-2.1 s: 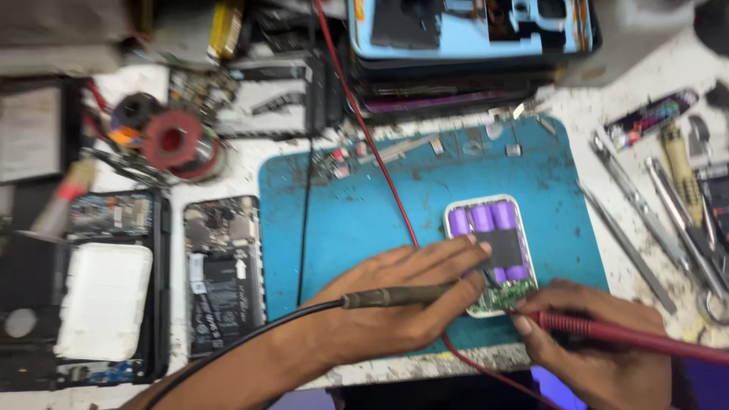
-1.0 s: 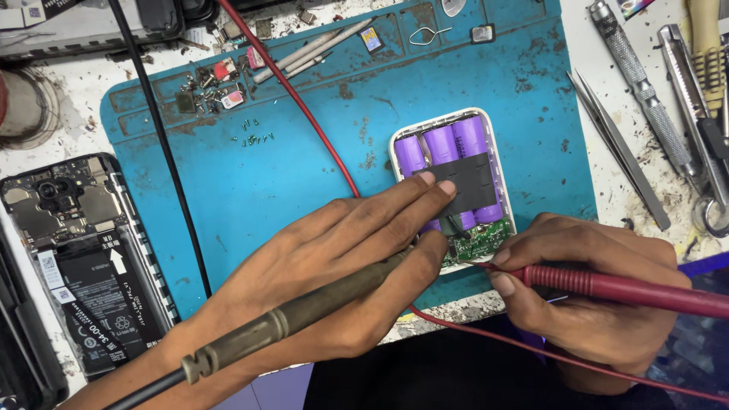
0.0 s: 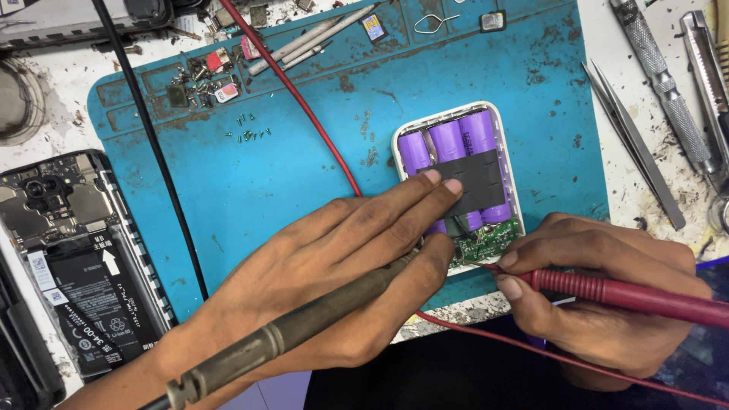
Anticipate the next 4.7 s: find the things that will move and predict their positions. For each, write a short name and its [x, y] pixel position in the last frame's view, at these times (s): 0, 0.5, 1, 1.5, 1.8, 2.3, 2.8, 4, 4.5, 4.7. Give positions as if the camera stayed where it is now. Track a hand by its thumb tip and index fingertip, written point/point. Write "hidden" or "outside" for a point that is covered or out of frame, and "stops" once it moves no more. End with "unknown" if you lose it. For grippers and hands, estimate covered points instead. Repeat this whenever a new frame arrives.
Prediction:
red multimeter probe: [624, 294] [641, 330] [635, 300] [634, 306] [640, 308] [643, 317] [639, 305] [628, 316] [628, 317] [625, 309]
olive-black multimeter probe: [305, 323] [311, 325] [304, 321] [302, 327] [304, 320] [317, 306] [326, 288] [300, 312] [312, 304] [323, 292]
left hand: [421, 267]/[426, 231] [419, 269]/[433, 237] [420, 262]/[434, 230] [420, 267]/[433, 231] [422, 266]/[436, 229] [414, 276]/[438, 237] [410, 283]/[433, 238] [403, 280]/[422, 240] [402, 282]/[428, 245] [407, 283]/[434, 244]
right hand: [502, 278]/[520, 256] [528, 287]/[570, 264] [516, 267]/[545, 235] [504, 261]/[532, 238] [506, 261]/[535, 237] [507, 265]/[531, 240] [507, 263]/[525, 239] [496, 266]/[523, 245] [500, 269]/[525, 246] [504, 268]/[526, 242]

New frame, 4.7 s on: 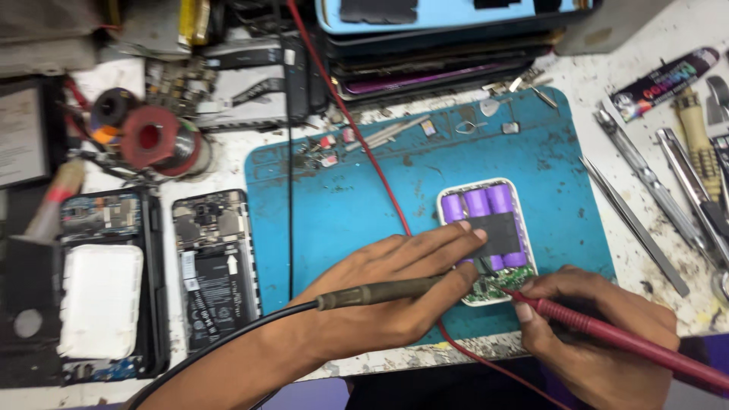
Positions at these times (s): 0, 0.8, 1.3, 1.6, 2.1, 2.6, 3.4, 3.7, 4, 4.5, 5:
red multimeter probe: [618, 339] [615, 338] [618, 343] [618, 344] [616, 337] [613, 334] [603, 331] [627, 326] [608, 334] [650, 216] [599, 261]
olive-black multimeter probe: [385, 292] [375, 298] [372, 303] [373, 300] [384, 292] [380, 296] [366, 305] [366, 306] [364, 301] [341, 278] [335, 277]
open power bank with purple cells: [487, 241] [487, 241] [487, 241] [487, 241] [487, 241] [487, 241] [487, 241] [487, 241] [479, 243] [467, 224] [470, 213]
left hand: [444, 293]/[464, 265] [440, 293]/[460, 266] [437, 293]/[457, 266] [438, 293]/[458, 266] [443, 295]/[460, 268] [439, 296]/[458, 266] [436, 292]/[452, 265] [437, 296]/[452, 268] [436, 294]/[451, 266] [409, 267]/[430, 244] [414, 266]/[428, 239]
right hand: [522, 302]/[539, 282] [517, 301]/[534, 283] [514, 300]/[532, 286] [516, 302]/[534, 288] [518, 303]/[532, 288] [518, 305]/[535, 287] [518, 306]/[531, 289] [520, 299]/[553, 256] [498, 302]/[547, 250] [682, 260]/[631, 239] [519, 284]/[513, 269]

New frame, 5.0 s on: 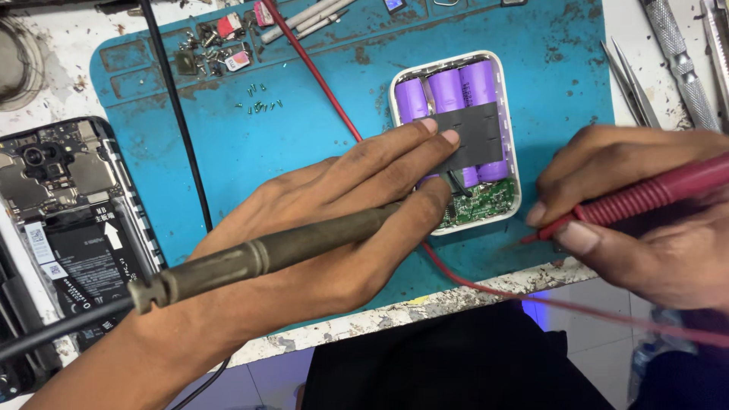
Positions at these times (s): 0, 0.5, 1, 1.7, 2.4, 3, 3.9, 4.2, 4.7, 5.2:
red multimeter probe: [666, 189] [644, 134] [626, 147] [622, 147] [624, 147] [647, 152] [649, 156] stops
olive-black multimeter probe: [290, 248] [288, 230] [290, 230] [289, 229] [289, 230] [302, 222] stops
left hand: [409, 219]/[431, 177] [405, 190]/[427, 143] [411, 187]/[430, 141] [411, 186]/[434, 135] [415, 189]/[437, 138] [426, 187]/[446, 141] [420, 193]/[447, 146] stops
right hand: [541, 224]/[537, 205] [545, 175]/[533, 142] [518, 186]/[519, 150] [507, 190]/[508, 156] [508, 188]/[513, 153] [520, 189]/[521, 158] [520, 195]/[521, 165] [518, 193]/[520, 162] [521, 198]/[521, 167] [524, 196]/[523, 165]

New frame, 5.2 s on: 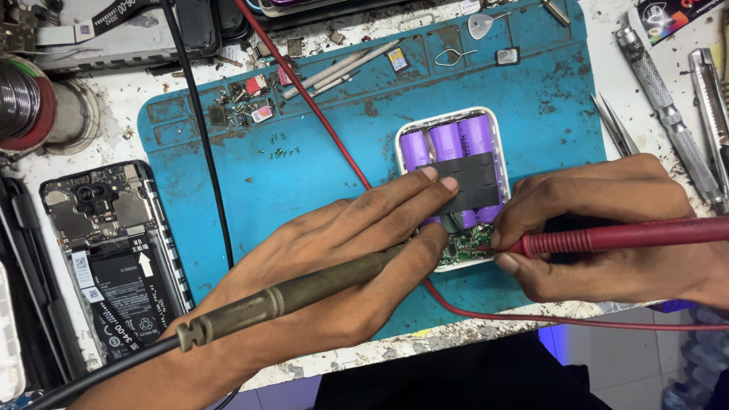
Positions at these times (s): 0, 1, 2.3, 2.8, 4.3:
red multimeter probe: [621, 237] [621, 239] [643, 231] [653, 237] [638, 241]
olive-black multimeter probe: [304, 291] [304, 293] [327, 269] [334, 269] [313, 283]
right hand: [509, 263]/[507, 234] [505, 265]/[504, 236] [509, 262]/[510, 240] [512, 270]/[512, 248] [508, 268]/[506, 240]

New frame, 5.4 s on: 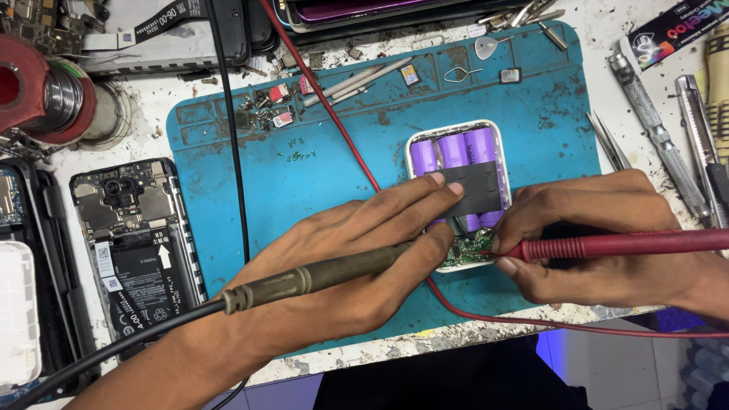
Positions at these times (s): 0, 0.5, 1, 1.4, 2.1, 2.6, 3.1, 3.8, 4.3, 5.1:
red multimeter probe: [624, 245] [631, 218] [610, 283] [563, 375] [515, 374] [597, 342] [554, 336] [540, 339] [523, 330] [527, 345]
olive-black multimeter probe: [328, 272] [326, 272] [319, 278] [320, 275] [305, 283] [309, 279] [311, 273] [320, 267] [326, 255] [329, 261]
left hand: [413, 255]/[434, 225] [412, 256]/[433, 225] [390, 274]/[415, 238] [392, 269]/[416, 232] [399, 264]/[424, 229] [399, 261]/[420, 226] [398, 258]/[418, 221] [393, 254]/[420, 220] [392, 259]/[417, 222] [391, 258]/[416, 225]
right hand: [504, 266]/[506, 242] [537, 249]/[535, 213] [494, 290]/[493, 259] [471, 297]/[493, 284] [456, 298]/[485, 295] [499, 286]/[526, 272] [456, 266]/[493, 255] [450, 266]/[478, 254] [447, 271]/[476, 254] [446, 277]/[476, 261]

